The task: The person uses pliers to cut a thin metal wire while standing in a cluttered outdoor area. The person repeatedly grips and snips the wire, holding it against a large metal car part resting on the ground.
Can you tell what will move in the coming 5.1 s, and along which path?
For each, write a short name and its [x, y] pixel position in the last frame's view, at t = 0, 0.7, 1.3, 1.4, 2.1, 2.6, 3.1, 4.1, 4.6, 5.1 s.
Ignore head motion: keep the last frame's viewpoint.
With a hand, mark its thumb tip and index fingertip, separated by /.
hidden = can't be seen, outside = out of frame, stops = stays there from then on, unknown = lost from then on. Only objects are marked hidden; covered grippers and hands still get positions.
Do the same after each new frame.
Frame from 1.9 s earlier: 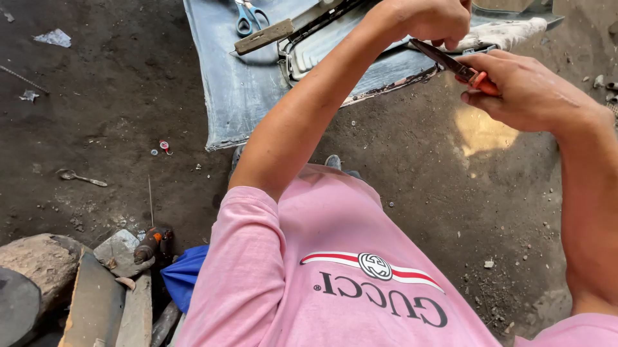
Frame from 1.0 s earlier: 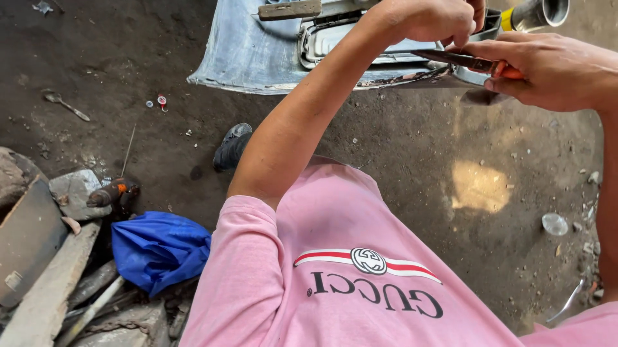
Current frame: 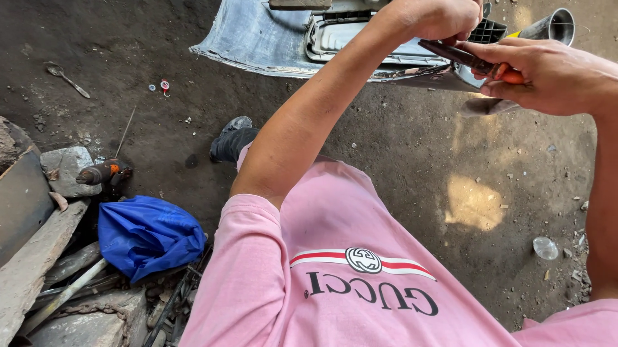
orange-handled needle-nose pliers: [490, 68] [490, 66] [486, 72] [486, 72] [484, 74] [475, 78] [475, 90] [457, 102] [485, 85] [486, 121]
thin metal wire: hidden hidden hidden hidden hidden [445, 57] [440, 81] [430, 90] [472, 62] [480, 42]
left hand: [459, 37]/[458, 36] [457, 39]/[455, 35] [457, 41]/[450, 43] [455, 39]/[446, 41] [477, 32]/[466, 31] [443, 56]/[429, 72] [447, 69]/[430, 84] [442, 76]/[428, 80] [477, 61]/[471, 58] [483, 40]/[468, 52]
right hand: [498, 92]/[467, 48] [479, 92]/[473, 59] [478, 96]/[464, 56] [482, 95]/[465, 56] [488, 90]/[464, 56] [479, 91]/[490, 80] [480, 120]/[497, 99] [483, 117]/[482, 98] [498, 105]/[496, 59] [487, 144]/[483, 111]

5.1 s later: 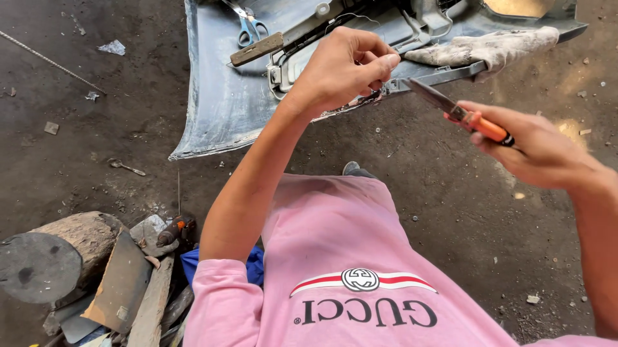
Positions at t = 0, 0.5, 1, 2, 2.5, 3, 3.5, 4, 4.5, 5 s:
orange-handled needle-nose pliers: [465, 118] [438, 156] [425, 158] [418, 155] [417, 156] [414, 150] stops
thin metal wire: [398, 60] [392, 59] [392, 76] [387, 85] [397, 89] [394, 83] [385, 100] [383, 101] [379, 104] [376, 106]
left hand: [396, 60]/[393, 70] [392, 49]/[390, 57] [396, 48]/[400, 52] [414, 66]/[414, 66] [425, 71]/[426, 69] [417, 74]/[411, 67] [386, 108]/[380, 102] [396, 107]/[394, 101] [428, 92]/[433, 90] [374, 112]/[373, 106]
right hand: [472, 145]/[461, 106] [458, 186]/[429, 164] [446, 178]/[416, 169] [442, 175]/[409, 171] [433, 175]/[401, 179] [425, 170]/[405, 175] stops

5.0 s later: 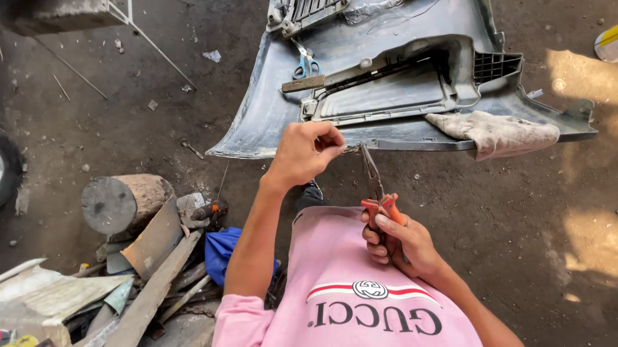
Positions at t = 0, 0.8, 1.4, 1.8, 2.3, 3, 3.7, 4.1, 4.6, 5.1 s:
orange-handled needle-nose pliers: [379, 196] [381, 194] [381, 194] [378, 192] [381, 192] [383, 195] [391, 203] [378, 193] [377, 190] [386, 200]
thin metal wire: [348, 147] [349, 145] [345, 147] [343, 148] [360, 150] hidden hidden [323, 179] [346, 157] [395, 163]
left hand: [342, 151]/[341, 146] [342, 147]/[341, 141] [379, 118]/[376, 109] [334, 148]/[329, 146] [358, 160]/[354, 155] [384, 150]/[383, 148] [386, 155]/[385, 157] [335, 145]/[326, 153] [346, 151]/[344, 143] [378, 152]/[381, 142]

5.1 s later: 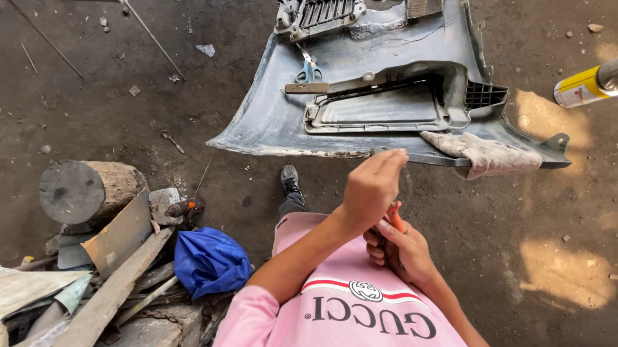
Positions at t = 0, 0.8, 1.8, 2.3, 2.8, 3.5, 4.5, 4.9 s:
orange-handled needle-nose pliers: [392, 212] [397, 213] [383, 202] [380, 204] [382, 203] [383, 201] [380, 203] [380, 206]
thin metal wire: [408, 175] [421, 171] [360, 160] [351, 188] [352, 189] [369, 166] [325, 172] [325, 171]
left hand: [395, 163]/[401, 154] [408, 163]/[411, 153] [361, 148]/[357, 151] [352, 146]/[345, 150] [353, 146]/[346, 148] [366, 156]/[362, 159] [364, 162]/[362, 158] [362, 160]/[360, 158]
right hand: [383, 222]/[376, 225] [388, 222]/[379, 221] [384, 222]/[371, 224] [382, 225]/[369, 227] [382, 225]/[371, 227] [383, 221]/[370, 221] [382, 225]/[368, 225] [388, 227]/[364, 214]

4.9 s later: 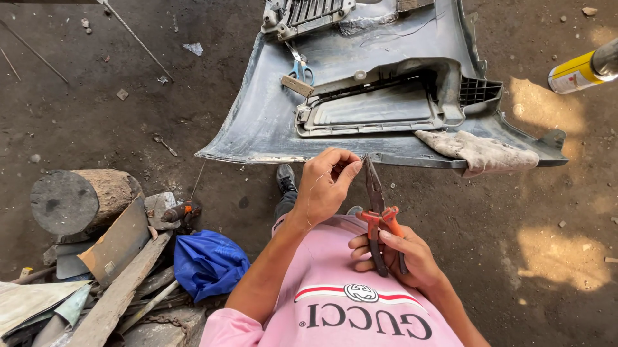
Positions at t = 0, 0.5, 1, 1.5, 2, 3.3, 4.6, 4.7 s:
thin metal wire: [321, 176] [323, 177] [329, 175] [333, 174] [357, 166] hidden [361, 164] [362, 163]
left hand: [357, 164]/[356, 161] [358, 163]/[357, 161] [357, 163]/[355, 162] [360, 172]/[358, 169] [358, 164]/[355, 161] [383, 167]/[377, 169] [356, 157]/[353, 159] [360, 157]/[356, 158]
right hand: [385, 231]/[361, 216] [388, 237]/[364, 208] [392, 224]/[361, 208] [382, 226]/[363, 227] stops

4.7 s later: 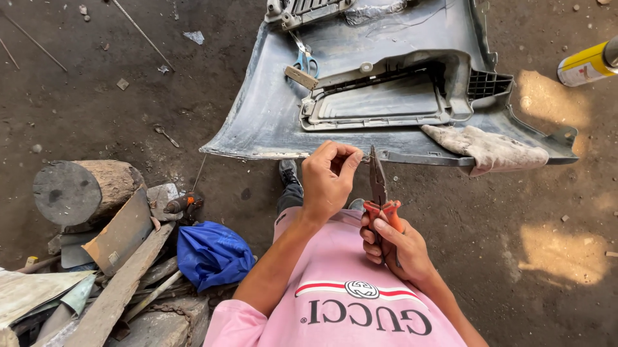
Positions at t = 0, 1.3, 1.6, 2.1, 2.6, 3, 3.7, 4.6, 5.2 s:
orange-handled needle-nose pliers: [380, 199] [378, 199] [389, 209] [383, 202] [376, 198] [380, 199] [380, 196] [376, 198] [375, 198]
thin metal wire: [364, 160] [364, 162] [398, 183] [400, 197] [347, 211] [365, 205] [395, 196] [346, 202] [332, 208]
left hand: [361, 154]/[357, 156] [357, 156]/[355, 159] [390, 165]/[384, 167] [378, 168]/[372, 172] [355, 150]/[352, 151] [364, 157]/[361, 157] [373, 168]/[369, 169] [354, 153]/[350, 156] [341, 155]/[338, 156]

